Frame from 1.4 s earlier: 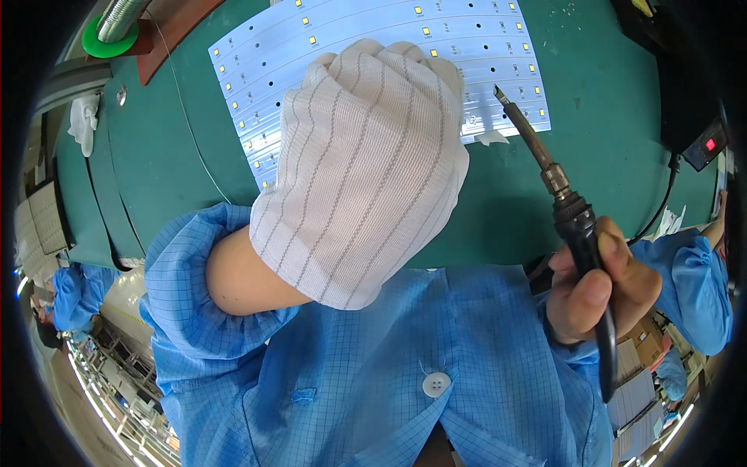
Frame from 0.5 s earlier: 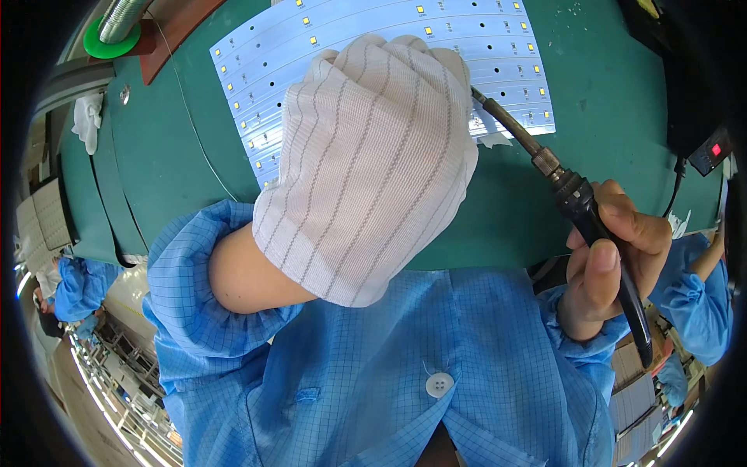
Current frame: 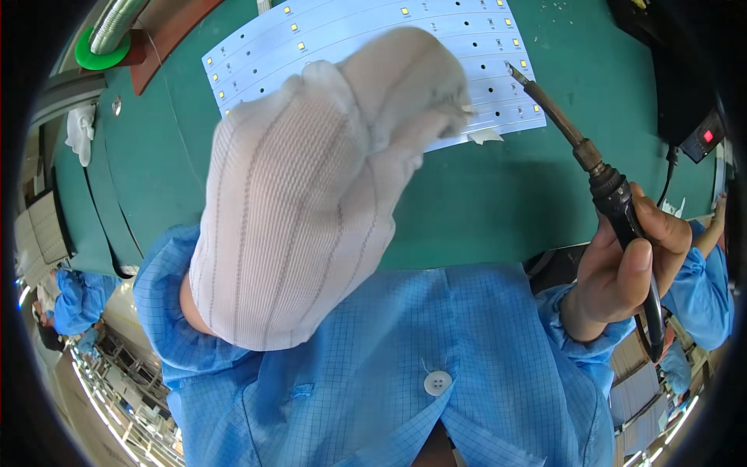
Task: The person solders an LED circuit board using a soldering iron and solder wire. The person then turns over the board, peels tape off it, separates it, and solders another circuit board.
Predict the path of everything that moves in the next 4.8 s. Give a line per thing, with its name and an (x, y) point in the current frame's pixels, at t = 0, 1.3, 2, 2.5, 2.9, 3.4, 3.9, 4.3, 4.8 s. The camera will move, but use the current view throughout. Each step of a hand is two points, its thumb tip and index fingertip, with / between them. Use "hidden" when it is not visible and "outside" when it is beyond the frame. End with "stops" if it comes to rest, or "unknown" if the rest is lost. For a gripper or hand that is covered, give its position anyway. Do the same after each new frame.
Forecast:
black-handled soldering iron: (609, 189) (566, 221) (533, 256) (563, 252) (572, 206) (568, 208) hidden hidden hidden
thin solder wire: hidden (172, 190) (177, 193) (176, 200) (181, 182) (189, 181) (129, 162) (115, 202) (108, 220)
left hand: (400, 143)/(381, 139) (398, 161)/(396, 118) (399, 153)/(402, 128) (398, 157)/(402, 131) (410, 147)/(403, 127) (405, 153)/(403, 105) (390, 207)/(375, 192) (182, 231)/(180, 210) (47, 236)/(52, 194)
right hand: (643, 263)/(645, 204) (608, 280)/(605, 226) (534, 323)/(574, 271) (565, 330)/(600, 288) (599, 261)/(609, 218) (599, 264)/(609, 217) unknown

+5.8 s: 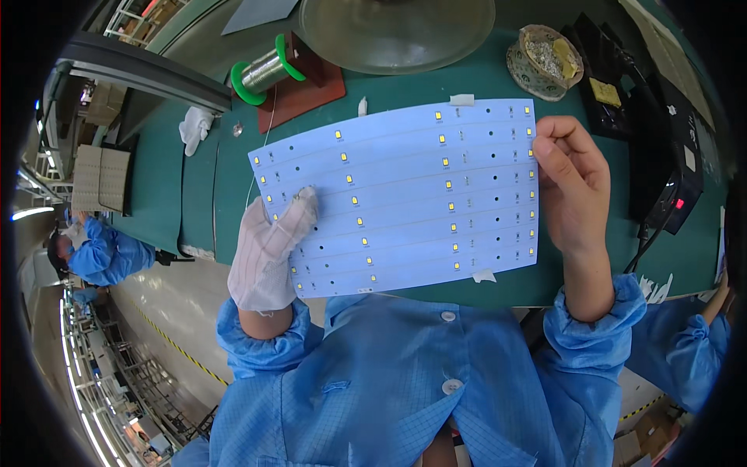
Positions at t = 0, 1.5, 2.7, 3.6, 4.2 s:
wide LED circuit board: (403, 196) (423, 207) (448, 319) (438, 352) (197, 42)
strip of white tape: (483, 277) (494, 232) (559, 312) (562, 328) (609, 328)
left hand: (307, 209)/(307, 192) (350, 250)/(334, 231) (373, 367)/(365, 318) (383, 409)/(389, 343) (232, 139)/(173, 123)
right hand: (540, 143)/(531, 133) (512, 160)/(539, 112) (595, 313)/(603, 308) (626, 337)/(620, 343) (660, 360)/(647, 374)

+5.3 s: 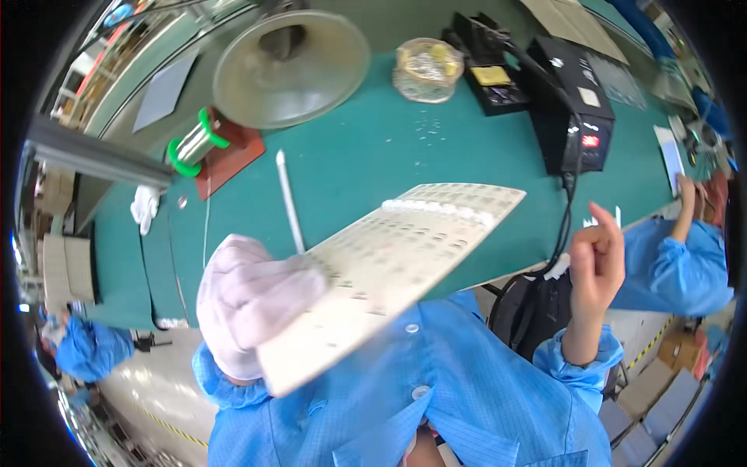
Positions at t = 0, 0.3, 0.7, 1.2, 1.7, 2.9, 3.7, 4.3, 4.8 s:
wide LED circuit board: (391, 269) (411, 274) (416, 294) (416, 300) (356, 275) (330, 270) (123, 140) (177, 74) (192, 72)
left hand: (325, 318)/(318, 287) (331, 315)/(352, 270) (337, 329)/(337, 266) (336, 334)/(332, 263) (280, 302)/(281, 264) (321, 192)/(328, 192) (84, 205)/(98, 190) (148, 100)/(152, 98) (209, 225)/(240, 185)
right hand: (577, 242)/(591, 203) (485, 210)/(482, 190) (478, 210)/(478, 192) (484, 214)/(483, 195) (469, 216)/(468, 193) (404, 258)/(406, 226) (430, 213)/(429, 213) (419, 213)/(420, 216) (426, 241)/(428, 236)

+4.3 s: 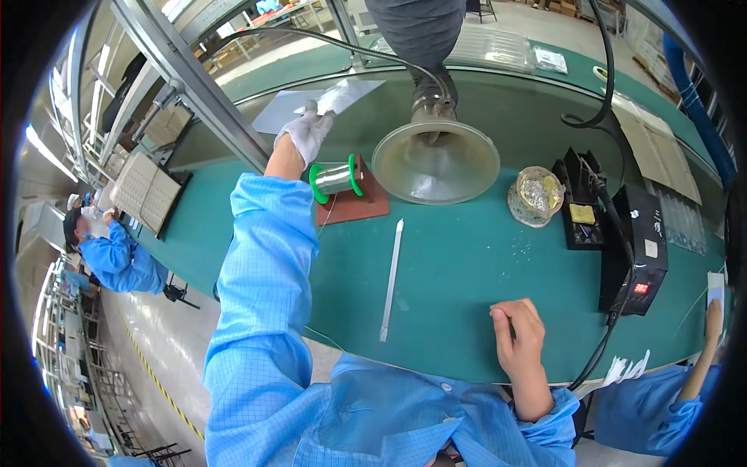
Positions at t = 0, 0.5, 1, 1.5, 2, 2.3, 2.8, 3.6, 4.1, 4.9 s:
wide LED circuit board: (341, 97) (355, 103) stops
narrow LED circuit board: hidden hidden hidden hidden hidden (666, 182) (690, 221) (439, 305) (441, 305) (445, 303)
left hand: (316, 108)/(319, 108) (365, 247)/(386, 229) (452, 385)/(479, 348) (462, 366)/(485, 354) (464, 365)/(487, 357) (463, 365)/(488, 357) (466, 385)/(493, 349) (366, 300)/(364, 288) (387, 291)/(369, 284) (330, 338)/(327, 330)
right hand: (498, 309)/(497, 311) (495, 330)/(497, 327) (701, 242)/(691, 250) (656, 194)/(668, 181) (653, 187)/(654, 186) (666, 199)/(667, 193) (685, 271)/(693, 234) (533, 317)/(550, 278) (504, 311)/(513, 295) (522, 302)/(524, 297)

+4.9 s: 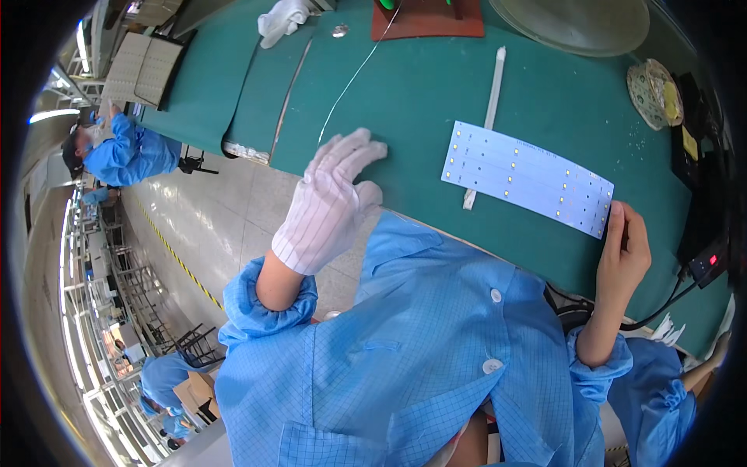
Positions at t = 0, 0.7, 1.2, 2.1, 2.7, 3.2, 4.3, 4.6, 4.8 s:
black-handled soldering iron: (705, 146) (705, 146) (705, 146) hidden (666, 212) (617, 232) (610, 225) (614, 224) (607, 228)
thin solder wire: (338, 99) (504, 233) (455, 264) (367, 81) (370, 95) (368, 89) stops
left hand: (373, 205)/(370, 194) (476, 236)/(459, 216) (429, 298)/(426, 263) (517, 208)/(538, 137) (535, 158)/(547, 144) (532, 171)/(549, 139) (532, 170)/(551, 139) (531, 165)/(545, 138) (529, 167)/(544, 140)
right hand: (620, 207)/(619, 201) (581, 320)/(587, 314) (523, 297)/(533, 291) unknown

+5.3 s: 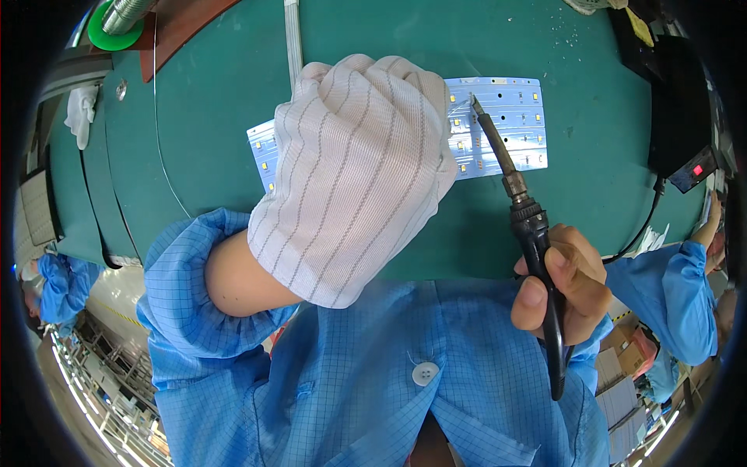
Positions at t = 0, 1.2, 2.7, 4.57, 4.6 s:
black-handled soldering iron: (529, 221) (573, 226) (533, 234) (613, 182) (625, 166)
left hand: (394, 141)/(405, 97) (404, 162)/(414, 132) (404, 148)/(413, 116) (409, 154)/(425, 127) (410, 158)/(427, 135)
right hand: (511, 282)/(556, 260) (580, 294)/(604, 257) (527, 291)/(561, 270) (612, 250)/(629, 217) (624, 243)/(637, 209)

